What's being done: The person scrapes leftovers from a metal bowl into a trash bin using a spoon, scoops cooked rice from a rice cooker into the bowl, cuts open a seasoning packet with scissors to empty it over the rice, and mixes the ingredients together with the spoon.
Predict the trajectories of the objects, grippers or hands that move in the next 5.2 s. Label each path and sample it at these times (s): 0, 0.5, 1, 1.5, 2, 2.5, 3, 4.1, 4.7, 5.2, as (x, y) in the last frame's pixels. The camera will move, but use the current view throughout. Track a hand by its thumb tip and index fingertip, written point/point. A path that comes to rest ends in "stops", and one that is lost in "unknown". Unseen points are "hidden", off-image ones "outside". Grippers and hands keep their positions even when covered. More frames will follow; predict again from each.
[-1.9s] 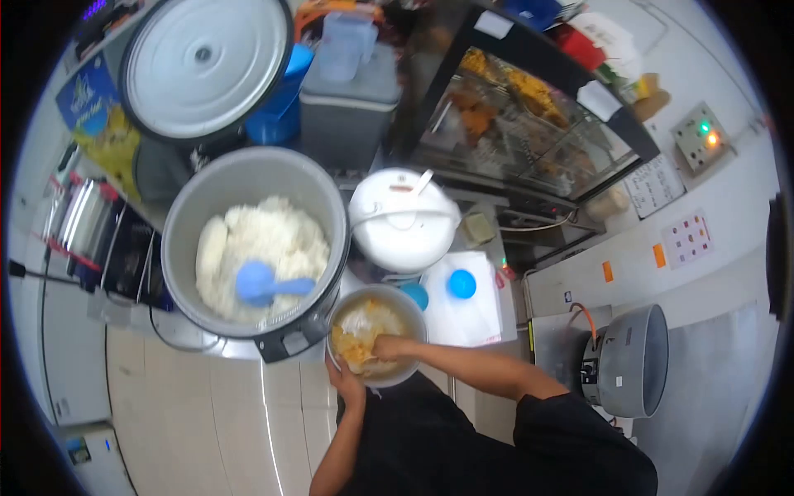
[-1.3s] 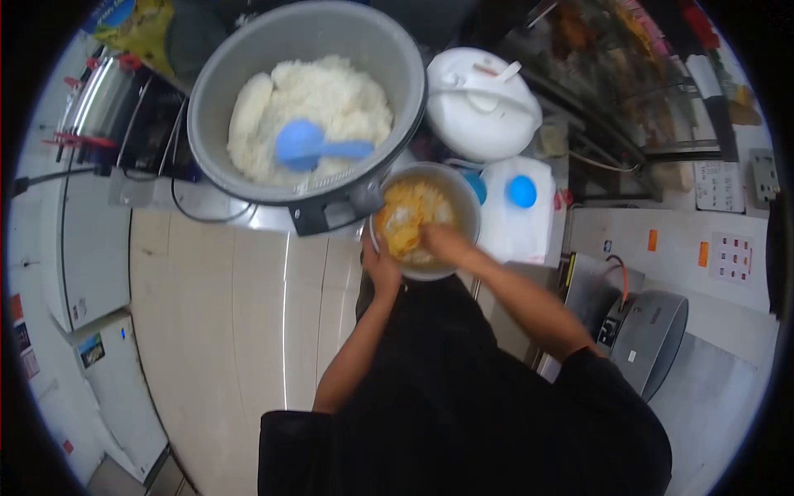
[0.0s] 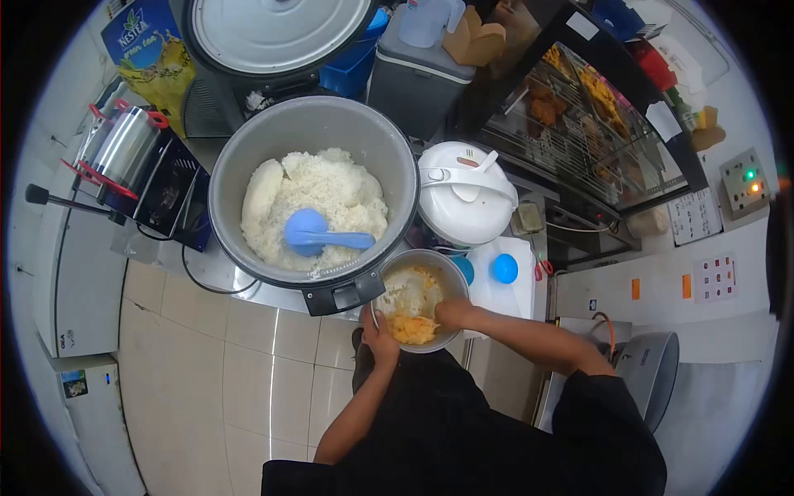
pale mixing spoon: (429, 324) (410, 298) (410, 301) (431, 272) (411, 305) (414, 323) (424, 265) (401, 304) (421, 276) (420, 301)
right hand: (433, 327)/(440, 323) (416, 299)/(419, 307) (426, 301)/(425, 297) (441, 285)/(439, 278) (418, 303)/(419, 309) (424, 319)/(428, 317) (438, 282)/(441, 284) (409, 309)/(411, 310) (427, 291)/(433, 287) (429, 304)/(430, 303)

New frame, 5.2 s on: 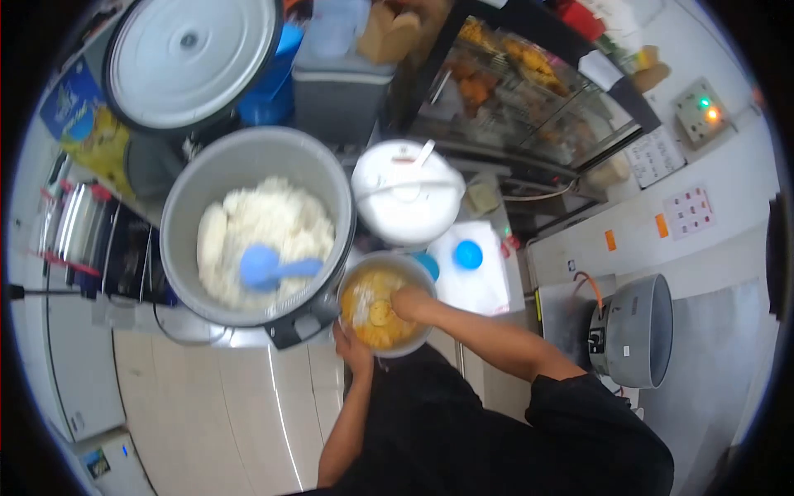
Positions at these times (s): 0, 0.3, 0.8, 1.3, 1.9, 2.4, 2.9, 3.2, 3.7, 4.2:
pale mixing spoon: (388, 309) (373, 315) (394, 282) (380, 318) (387, 293) (390, 309) (399, 302) (385, 286) (396, 328) (385, 324)
right hand: (398, 309)/(399, 308) (388, 318)/(390, 317) (413, 290)/(415, 292) (394, 316)/(397, 325) (397, 301)/(400, 303) (411, 313)/(411, 312) (414, 307)/(416, 307) (397, 290)/(398, 291) (401, 323)/(408, 324) (404, 328)/(403, 326)

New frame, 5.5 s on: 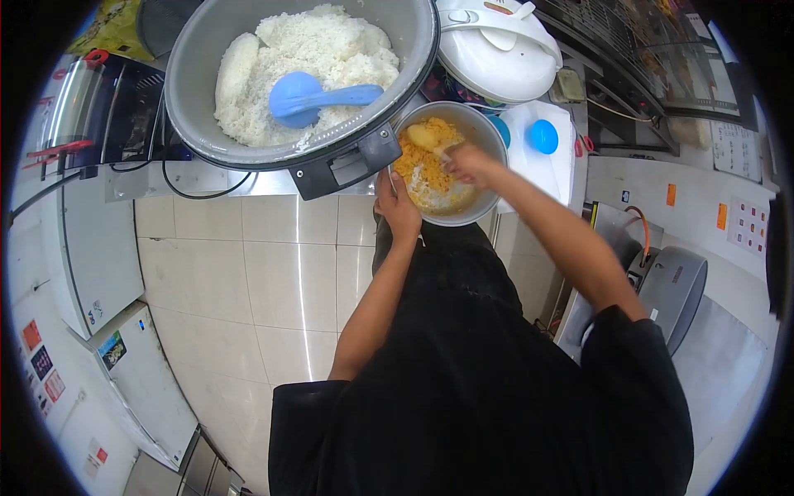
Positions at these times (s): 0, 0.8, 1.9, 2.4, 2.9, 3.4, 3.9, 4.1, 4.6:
pale mixing spoon: (438, 150) (467, 145) (436, 157) (444, 159) (424, 185) (436, 189) (433, 163) (450, 156) (446, 168)
right hand: (444, 170)/(441, 175) (472, 161)/(475, 161) (443, 169)/(438, 177) (445, 169)/(444, 171) (446, 187)/(444, 183) (446, 186)/(447, 187) (435, 175)/(428, 179) (449, 169)/(443, 172) (461, 172)/(462, 174)

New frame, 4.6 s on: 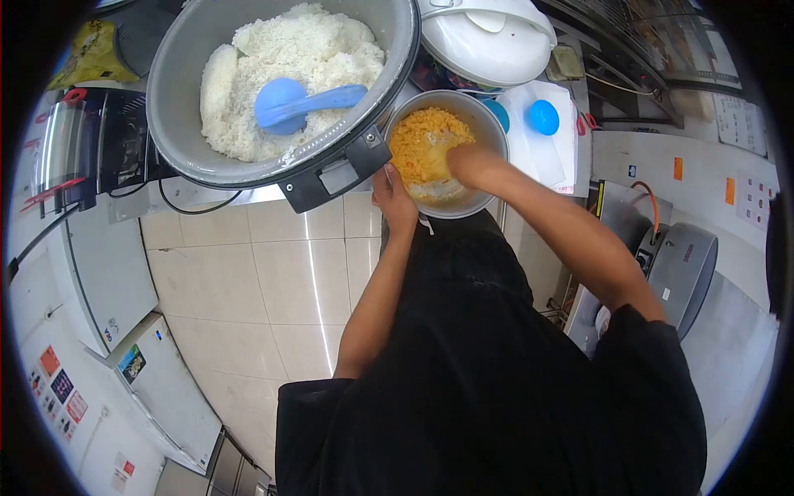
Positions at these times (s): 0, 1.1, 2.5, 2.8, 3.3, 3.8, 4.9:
pale mixing spoon: (444, 159) (466, 166) (453, 182) (433, 163) (447, 175) (427, 181) (490, 158)
left hand: (388, 166)/(392, 162) (391, 166)/(381, 155) (390, 165)/(375, 156) (389, 164)/(377, 156) (393, 165)/(384, 157) (391, 164)/(381, 155) (395, 174)/(381, 166)
right hand: (460, 162)/(461, 164) (480, 169)/(483, 171) (475, 175)/(476, 171) (451, 160)/(454, 158) (456, 173)/(460, 175) (432, 188)/(436, 195) (527, 171)/(513, 149)

